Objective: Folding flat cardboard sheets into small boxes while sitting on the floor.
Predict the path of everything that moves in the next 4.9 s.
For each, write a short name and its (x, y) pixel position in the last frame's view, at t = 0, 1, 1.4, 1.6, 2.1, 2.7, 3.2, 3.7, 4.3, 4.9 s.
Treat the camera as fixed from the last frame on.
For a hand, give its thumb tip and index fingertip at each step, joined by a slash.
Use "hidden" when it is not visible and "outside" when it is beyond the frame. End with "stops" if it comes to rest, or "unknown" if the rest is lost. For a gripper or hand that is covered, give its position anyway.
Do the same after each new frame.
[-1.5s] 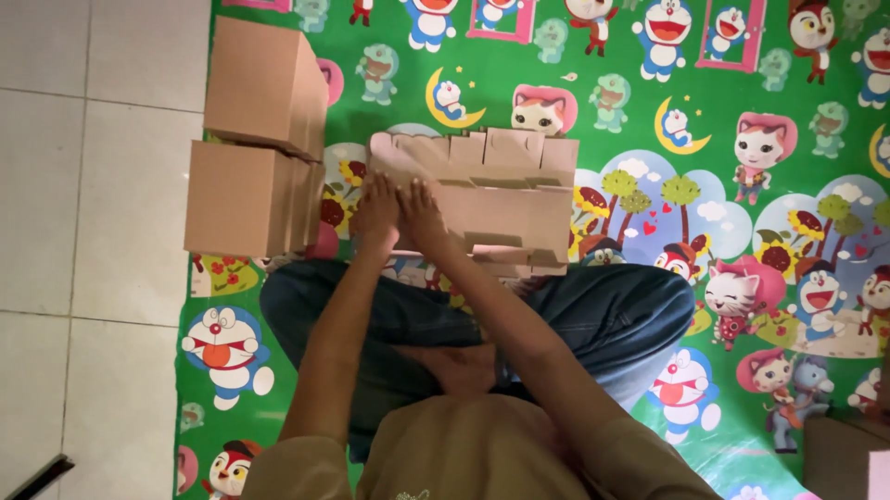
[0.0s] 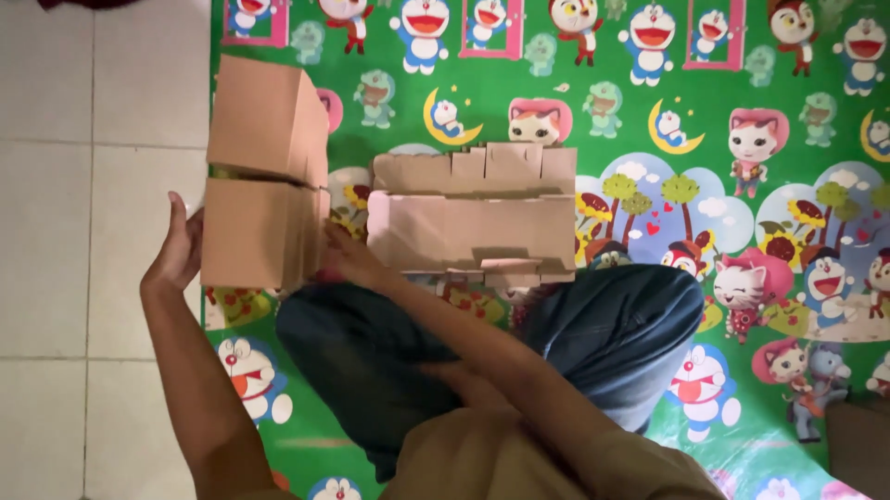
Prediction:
die-cut cardboard box blank: (473, 236) (473, 236) (475, 238) (471, 241) (472, 241) (471, 244) (464, 245) (451, 245) (453, 243) (463, 243)
stack of folded cardboard boxes: (260, 233) (282, 245) stops
left hand: (170, 195)/(231, 202) (195, 325)/(204, 307) (400, 267)/(393, 246) (399, 227)/(380, 187) (452, 260)/(435, 227) (504, 274)/(504, 267) (519, 304)/(520, 276) (535, 275)/(537, 269) (535, 276)/(543, 272) (540, 275)/(547, 272)
right hand: (321, 253)/(311, 224) (587, 260)/(596, 235) (544, 273)/(567, 235) (542, 273)/(563, 233) (559, 282)/(573, 253) (559, 267)/(570, 258) (543, 275)/(565, 254) (537, 286)/(562, 279) (544, 279)/(559, 272) (548, 277)/(566, 278)

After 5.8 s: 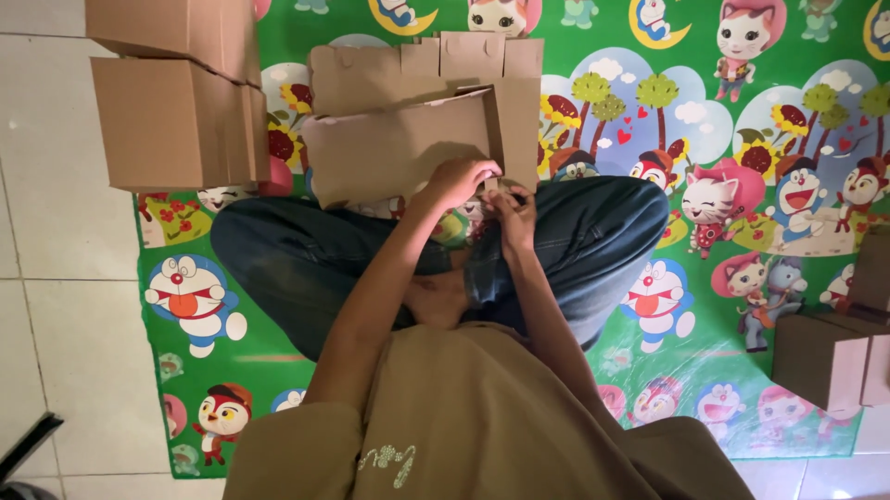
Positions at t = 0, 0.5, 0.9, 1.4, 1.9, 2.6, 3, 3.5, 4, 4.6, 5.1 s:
die-cut cardboard box blank: (403, 150) (406, 153) (409, 141) (421, 133) (414, 135) (394, 147) (395, 148) (391, 149) (386, 146) (389, 142) (394, 133)
left hand: (490, 173)/(501, 171) (486, 198)/(503, 176) (483, 178)/(494, 178) (493, 185)/(494, 181) (461, 206)/(463, 207) (504, 172)/(486, 177) (494, 184)/(487, 181) (477, 181)/(472, 179) (476, 179)/(473, 183) (486, 178)/(479, 175) (492, 181)/(482, 178)
right hand: (495, 193)/(514, 186) (500, 187)/(518, 182) (498, 192)/(505, 184) (516, 124)/(527, 93) (504, 121)/(489, 106) (480, 142)/(480, 134) (486, 139)/(485, 135) (497, 156)/(497, 153) (485, 162)/(485, 159) (486, 162)/(491, 165) (487, 177)/(494, 173)

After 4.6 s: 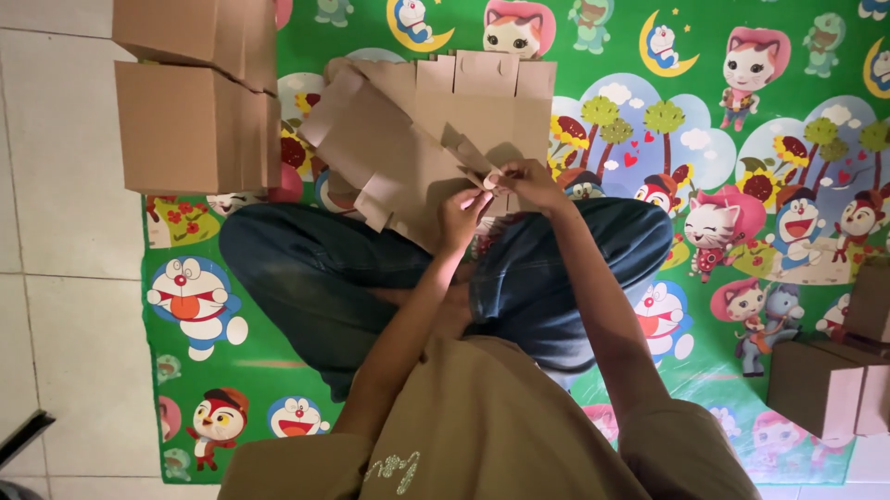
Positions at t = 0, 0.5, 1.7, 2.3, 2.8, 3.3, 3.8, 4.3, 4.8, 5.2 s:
die-cut cardboard box blank: (396, 156) (402, 147) (416, 134) (413, 131) (415, 126) (418, 123) (416, 138) (412, 138) (415, 142) (420, 145)
left hand: (492, 196)/(485, 192) (497, 198)/(487, 194) (490, 198)/(484, 192) (489, 187)/(481, 184) (486, 193)/(480, 181) (483, 199)/(487, 189) (367, 204)/(376, 168) (381, 196)/(389, 182) (399, 199)/(400, 192) (410, 190)/(401, 183)
right hand: (492, 179)/(497, 182) (492, 194)/(499, 191) (494, 196)/(502, 194) (500, 188)/(501, 187) (488, 197)/(495, 194) (489, 187)/(505, 188) (517, 161)/(513, 165) (498, 146)/(495, 144) (455, 136)/(466, 123) (451, 213)/(450, 212)

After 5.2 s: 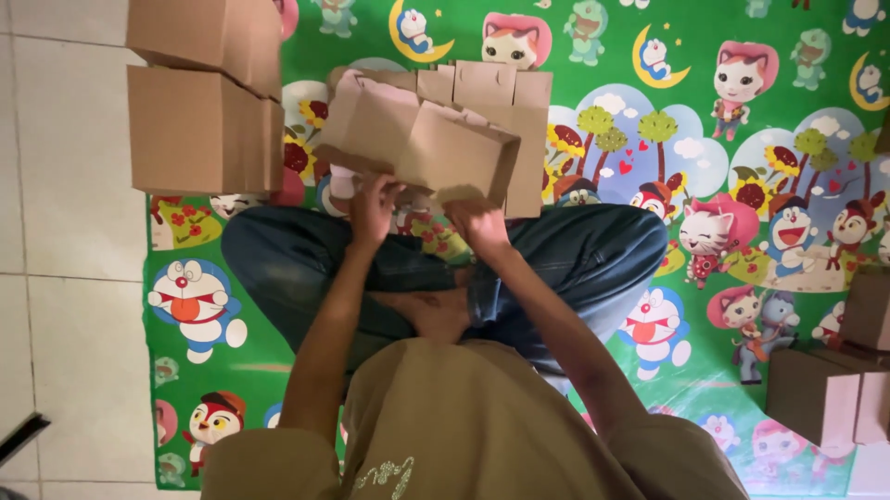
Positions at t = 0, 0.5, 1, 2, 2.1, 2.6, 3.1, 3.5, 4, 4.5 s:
die-cut cardboard box blank: (417, 143) (441, 150) (438, 162) (434, 153) (441, 152) (437, 151) (438, 153) (438, 149) (429, 147) (431, 137)
left hand: (407, 187)/(398, 182) (442, 210)/(442, 204) (447, 205)/(444, 205) (440, 197)/(436, 187) (452, 203)/(448, 193) (439, 204)/(439, 197) (444, 202)/(450, 194) (441, 192)/(444, 187) (373, 172)/(383, 188) (413, 180)/(388, 171)

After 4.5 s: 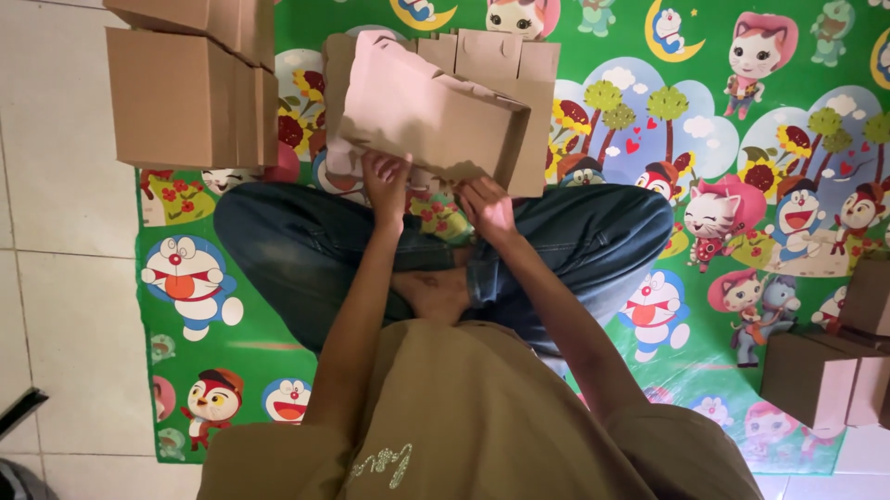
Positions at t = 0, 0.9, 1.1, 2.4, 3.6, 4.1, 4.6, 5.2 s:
die-cut cardboard box blank: (431, 114) (426, 119) (426, 120) (435, 133) (440, 138) stops
left hand: (413, 159)/(387, 150) (399, 172)/(367, 157) (414, 173)/(413, 161) (444, 166)/(436, 172) (453, 180)/(454, 178) (449, 183)/(452, 183) stops

